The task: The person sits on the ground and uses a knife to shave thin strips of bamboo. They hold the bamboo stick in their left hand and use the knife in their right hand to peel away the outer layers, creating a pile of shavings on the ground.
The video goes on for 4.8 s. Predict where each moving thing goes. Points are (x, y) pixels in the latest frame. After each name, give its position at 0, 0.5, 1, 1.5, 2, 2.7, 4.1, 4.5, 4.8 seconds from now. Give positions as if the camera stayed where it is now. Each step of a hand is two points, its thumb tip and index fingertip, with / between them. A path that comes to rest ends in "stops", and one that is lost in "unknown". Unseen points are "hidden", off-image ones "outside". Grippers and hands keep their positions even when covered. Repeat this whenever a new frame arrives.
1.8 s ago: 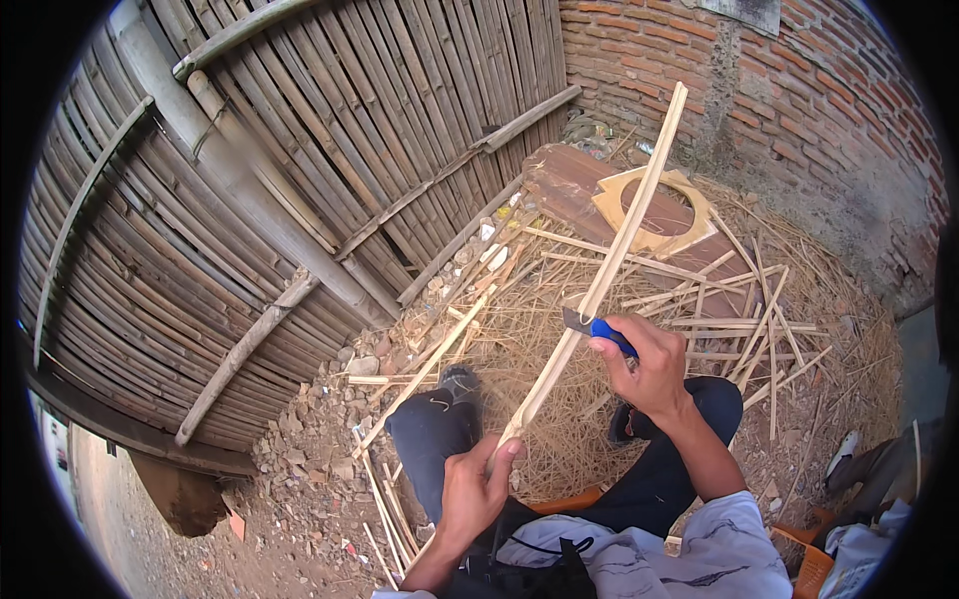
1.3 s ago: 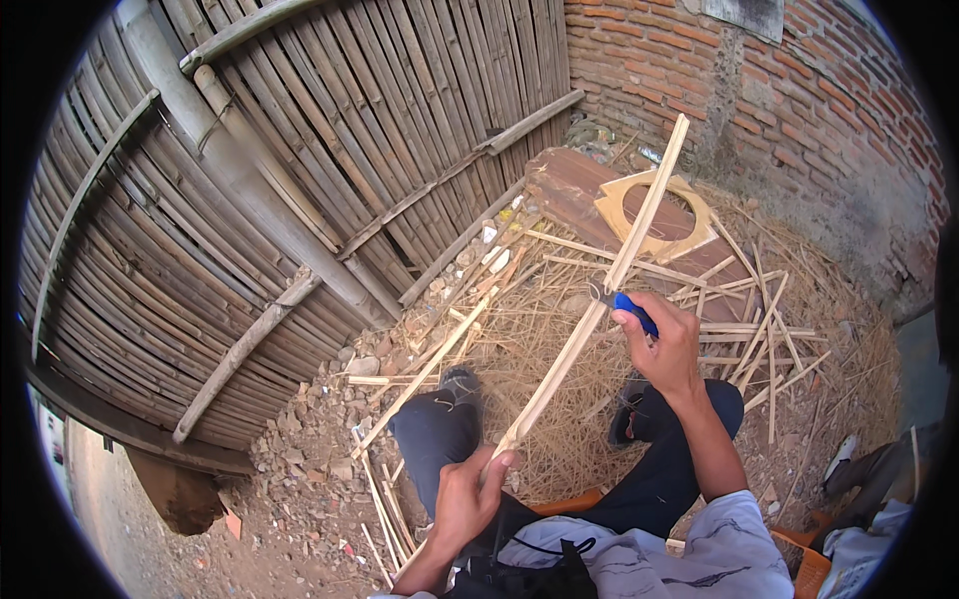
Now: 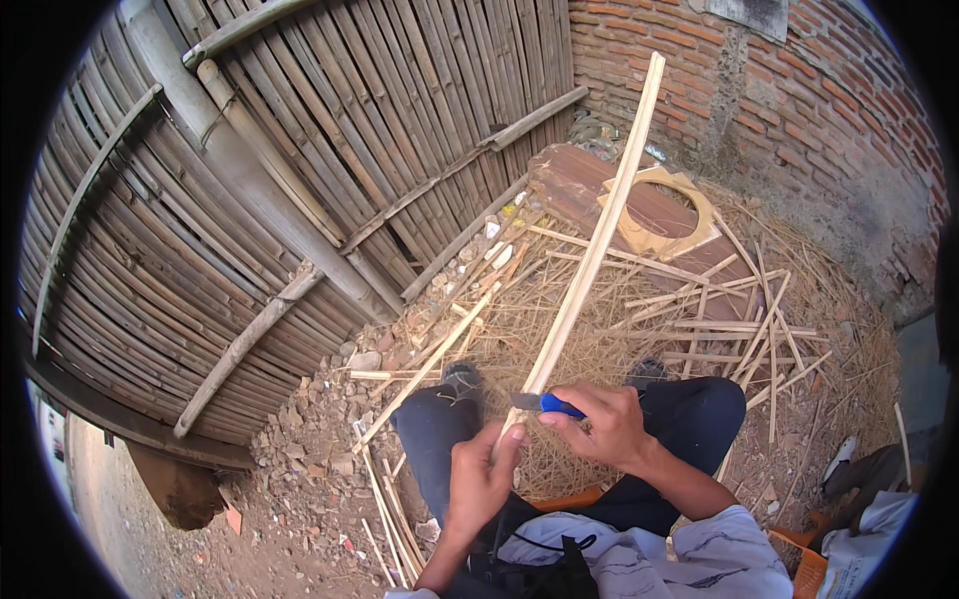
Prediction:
long pale bamboo strip: (598, 249) (605, 245) (614, 250) (618, 250) (627, 255) (594, 246) (621, 257) (597, 281) (573, 257)
blue-handled utility knife: (550, 403) (552, 403) (558, 404) (559, 401) (588, 379) (590, 386) (587, 384) (691, 285) (619, 354)
left hand: (516, 426)/(525, 440) (518, 427)/(523, 443) (523, 433)/(523, 445) (522, 432)/(523, 445) (522, 435)/(522, 452) (512, 431)/(520, 458) (521, 439)/(525, 469) (501, 448)/(505, 478) (496, 432)/(504, 458)
right hand: (540, 421)/(553, 398) (542, 419)/(556, 397) (547, 416)/(565, 398) (548, 414)/(566, 394) (579, 384)/(593, 368) (576, 398)/(590, 381) (577, 395)/(593, 377) (676, 296)/(678, 293) (610, 368)/(628, 354)

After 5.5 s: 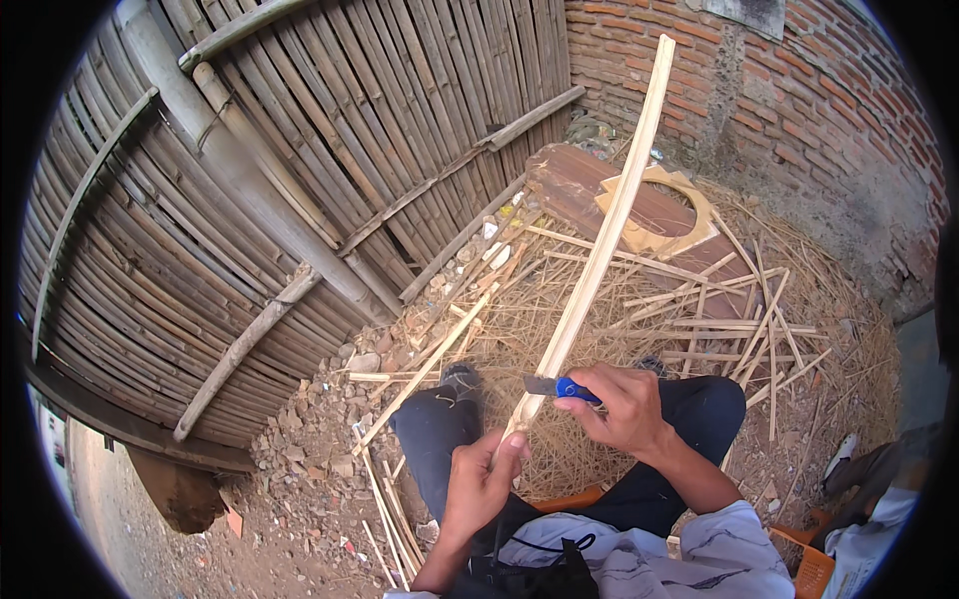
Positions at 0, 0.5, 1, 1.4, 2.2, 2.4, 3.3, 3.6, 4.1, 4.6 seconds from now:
long pale bamboo strip: (605, 246) (615, 251) (612, 277) (570, 263) (638, 269) (622, 264) (617, 280) (612, 307) (610, 275) (619, 287)
blue-handled utility knife: (565, 388) (582, 375) (645, 309) (629, 343) (617, 349) (608, 368) (608, 355) (647, 324) (574, 395) (585, 387)
left hand: (518, 436)/(524, 455) (518, 440)/(521, 466) (508, 453)/(509, 480) (490, 439)/(497, 464) (547, 421)/(546, 417) (546, 420)/(551, 415) (541, 424)/(534, 406) (528, 441)/(527, 430) (537, 427)/(534, 404) (543, 433)/(540, 410)
right hand: (556, 402)/(572, 381) (569, 390)/(588, 370) (632, 317)/(644, 308) (614, 351)/(621, 335) (580, 369)/(583, 353) (584, 383)/(593, 361) (596, 367)/(610, 349) (633, 332)/(642, 325) (563, 411)/(575, 390) (573, 404)/(588, 382)

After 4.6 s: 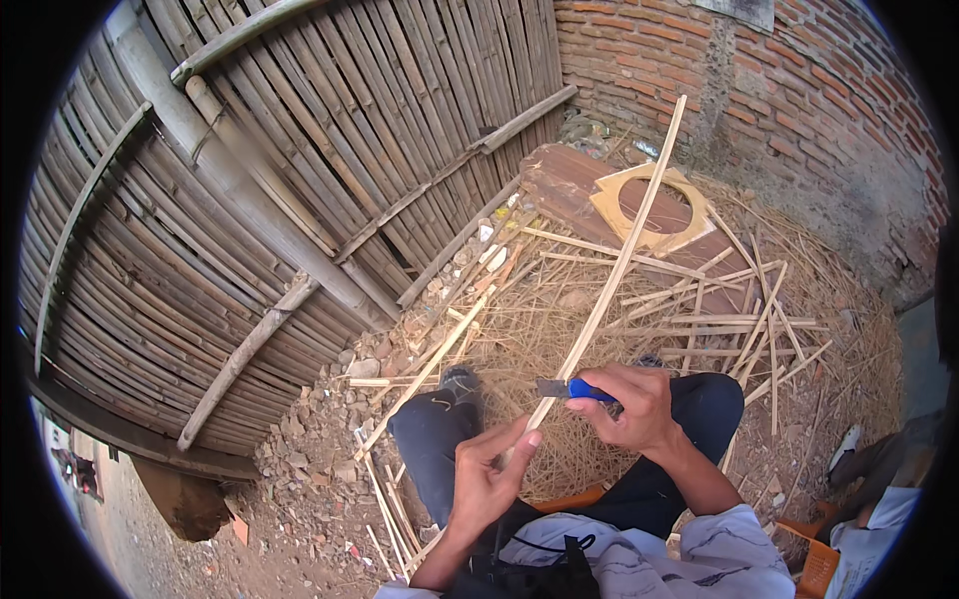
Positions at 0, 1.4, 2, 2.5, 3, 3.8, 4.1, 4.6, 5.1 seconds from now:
long pale bamboo strip: (610, 286) (610, 286) (613, 331) (563, 289) (587, 280) (619, 283) (619, 272) (611, 283) (612, 312)
blue-handled utility knife: (577, 388) (573, 399) (679, 294) (620, 355) (631, 352) (605, 386) (576, 403) (570, 402) (618, 351)
left hand: (537, 434)/(534, 411) (538, 436)/(536, 418) (523, 466)/(525, 454) (504, 432)/(495, 435) (525, 431)/(516, 430) (543, 423)/(546, 414) (545, 417)/(557, 422) (543, 420)/(546, 406) (538, 439)/(540, 425)
right hand: (565, 405)/(580, 382) (562, 411)/(577, 390) (663, 299)/(672, 298) (615, 384)/(624, 347) (608, 367)/(624, 340) (589, 401)/(594, 383) (563, 418)/(578, 394) (559, 417)/(574, 395) (604, 366)/(619, 347)

